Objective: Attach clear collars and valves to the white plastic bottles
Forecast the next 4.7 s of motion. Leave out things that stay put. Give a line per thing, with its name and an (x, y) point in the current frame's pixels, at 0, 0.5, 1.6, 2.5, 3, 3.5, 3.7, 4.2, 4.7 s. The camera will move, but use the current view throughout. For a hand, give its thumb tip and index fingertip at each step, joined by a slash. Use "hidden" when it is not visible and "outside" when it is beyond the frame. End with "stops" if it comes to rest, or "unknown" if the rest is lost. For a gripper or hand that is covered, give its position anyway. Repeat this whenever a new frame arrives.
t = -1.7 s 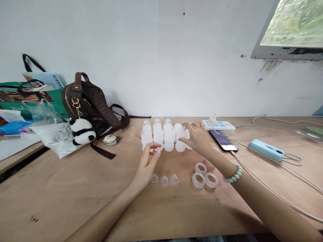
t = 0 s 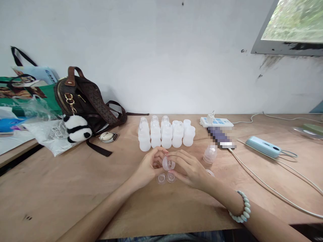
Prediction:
white plastic bottle: (176, 123) (176, 123) (176, 123) (176, 123) (176, 123) (176, 123) (176, 124) (174, 130) (160, 144)
clear nipple valve: (165, 162) (170, 161) (172, 165) (174, 164) (185, 160) stops
clear collar ring: (169, 163) (171, 161) (170, 166) (172, 164) (185, 162) stops
left hand: (173, 170)/(168, 156) (173, 165)/(170, 153) (177, 176)/(165, 166) (176, 170)/(176, 166) (167, 158)/(168, 154) (162, 151)/(165, 152) (161, 151)/(164, 152) (164, 156)/(157, 136) (157, 148)/(156, 142)
right hand: (170, 170)/(165, 162) (171, 167)/(173, 164) (178, 161)/(181, 166) (170, 173)/(168, 160) (185, 163)/(181, 158) (187, 121)/(180, 122) (182, 125)/(176, 125) (189, 128)/(189, 129) (181, 164)/(185, 159)

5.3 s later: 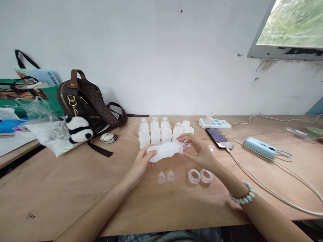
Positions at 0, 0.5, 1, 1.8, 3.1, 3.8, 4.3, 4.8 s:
white plastic bottle: (163, 151) (164, 152) (164, 154) (166, 155) (167, 156) (166, 156) (170, 162) (163, 150)
clear nipple valve: (184, 145) (184, 145) (184, 148) (185, 152) hidden (186, 152) (183, 147) (181, 144)
clear collar ring: (181, 146) (181, 146) (180, 150) (182, 152) (183, 154) (183, 153) (185, 157) (178, 145)
left hand: (158, 150)/(161, 151) (158, 150)/(162, 151) (159, 150)/(161, 154) (162, 157)/(162, 154) (164, 158)/(164, 155) (162, 153)/(164, 155) (167, 170)/(166, 157) (159, 152)/(159, 151)
right hand: (180, 152)/(179, 143) (179, 153)/(178, 142) (178, 150)/(177, 145) (182, 145)/(175, 149) (181, 144)/(178, 155) (177, 153)/(181, 151) (176, 148)/(182, 158) (200, 142)/(204, 141)

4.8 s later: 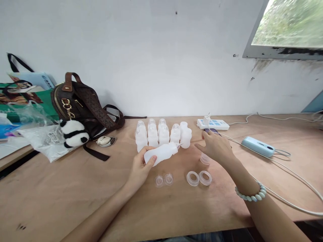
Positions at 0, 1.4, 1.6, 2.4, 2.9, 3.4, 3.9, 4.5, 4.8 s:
white plastic bottle: (160, 153) (161, 161) (161, 161) (176, 151) (175, 144) (175, 142) stops
capped white plastic bottle: (175, 134) (175, 134) (175, 134) (175, 134) (175, 127) (176, 125) stops
clear nipple valve: (178, 146) (183, 156) (183, 157) (180, 137) (177, 133) (177, 131) stops
clear collar ring: (175, 147) (179, 157) (179, 157) (179, 141) (176, 137) (176, 135) stops
clear dome cap: hidden (186, 156) (186, 157) (180, 136) (177, 132) (177, 131) stops
left hand: (156, 155)/(157, 154) (158, 162)/(160, 156) (158, 163)/(160, 157) (162, 159)/(164, 152) (162, 159)/(164, 155) (161, 159)/(164, 156) (154, 169)/(164, 163) (153, 177)/(166, 166) (157, 186)/(165, 180)
right hand: (198, 143)/(202, 142) (172, 169)/(171, 151) (172, 166)/(172, 152) (177, 152)/(181, 142) (181, 153)/(182, 157) (175, 160)/(174, 157) (178, 156)/(178, 155) (188, 144)/(189, 139) (183, 185)/(189, 170)

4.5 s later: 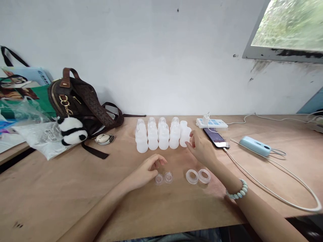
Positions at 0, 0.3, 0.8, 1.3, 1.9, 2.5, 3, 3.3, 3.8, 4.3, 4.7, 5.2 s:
white plastic bottle: (185, 137) (185, 137) (185, 137) (185, 137) (185, 137) (185, 137) (185, 137) (187, 139) (169, 152) (165, 154) (163, 159) (164, 154)
clear nipple valve: (159, 179) (159, 177) (159, 164) (166, 165) (165, 163) (170, 159) (163, 154) (162, 152) (168, 160) (168, 161) (172, 165) (183, 145)
clear collar ring: (192, 176) (192, 178) (179, 162) (166, 165) (166, 163) (166, 162) (161, 156) (161, 154) (168, 162) (167, 162) (170, 165) (180, 147)
left hand: (153, 175)/(166, 164) (156, 184)/(165, 178) (159, 169)/(163, 161) (158, 168)/(162, 153) (170, 170)/(170, 158) (170, 169)/(171, 163) (165, 161)/(165, 151) (164, 159)/(164, 149) (167, 167)/(170, 154) (168, 169)/(169, 154) (168, 171)/(171, 159) (158, 148)/(161, 149)
right hand: (187, 142)/(188, 138) (182, 183)/(188, 168) (175, 171)/(174, 158) (168, 167)/(164, 156) (170, 160)/(170, 165) (176, 153)/(178, 157) (185, 143)/(182, 142) (191, 141)/(188, 143) (178, 148)/(184, 150) (168, 173)/(169, 146) (169, 171)/(167, 163) (178, 153)/(182, 142)

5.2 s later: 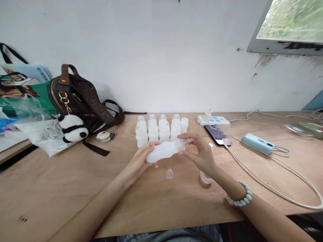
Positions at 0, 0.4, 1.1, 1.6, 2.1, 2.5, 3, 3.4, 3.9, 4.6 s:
white plastic bottle: (163, 151) (161, 154) (160, 154) (166, 155) (164, 155) (164, 157) (165, 158) (158, 148) (156, 149) (161, 156)
clear nipple valve: (184, 143) (181, 150) (180, 152) (185, 152) (184, 152) (182, 152) (180, 146) (178, 141) (177, 142) (182, 154)
clear collar ring: (181, 145) (178, 151) (177, 152) (182, 152) (181, 152) (179, 153) (182, 153) (174, 143) (173, 143) (178, 154)
clear dome cap: (210, 147) (210, 147) (210, 147) (210, 147) (210, 147) (210, 147) (210, 147) (202, 139) (196, 133) (185, 154)
left hand: (158, 145)/(161, 146) (157, 145)/(161, 148) (156, 144)/(161, 149) (165, 160)/(166, 153) (165, 158)/(164, 150) (160, 148)/(163, 154) (162, 160)/(162, 154) (154, 147)/(153, 146) (152, 146)/(153, 146) (158, 152)/(159, 152)
right hand: (178, 151)/(182, 139) (175, 157)/(176, 148) (174, 157)/(173, 150) (184, 138)/(179, 144) (176, 147)/(182, 157) (174, 155)/(177, 152) (176, 148)/(179, 153) (200, 140)/(206, 138) (196, 133)/(197, 130) (173, 166)/(171, 148)

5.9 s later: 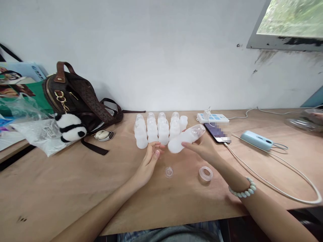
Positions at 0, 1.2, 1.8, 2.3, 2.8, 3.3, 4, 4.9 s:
white plastic bottle: (181, 141) (187, 136) (191, 136) (188, 134) stops
clear nipple valve: (197, 131) (191, 124) (194, 127) (191, 123) stops
clear nipple valve: (169, 172) (169, 171) (169, 171) (168, 170) (165, 167) (164, 164) (164, 163) (168, 166)
clear collar ring: (193, 134) (190, 128) (193, 130) (190, 127) stops
clear collar ring: (205, 173) (205, 173) (205, 173) (205, 173) (205, 173) (181, 162) (163, 164) (167, 169)
clear dome cap: (198, 130) (191, 124) (194, 127) (191, 122) stops
left hand: (158, 149)/(161, 147) (168, 178)/(174, 168) (171, 176)/(172, 172) (171, 174)/(172, 172) (167, 171)/(170, 169) (166, 168)/(167, 165) (170, 174)/(166, 160) (172, 174)/(169, 167)
right hand: (181, 143)/(184, 139) (196, 166)/(203, 160) (186, 141)/(193, 121) (187, 137)/(190, 130) (196, 150)/(200, 148) (185, 161)/(183, 162) (166, 163)/(163, 163) (169, 159)/(170, 163)

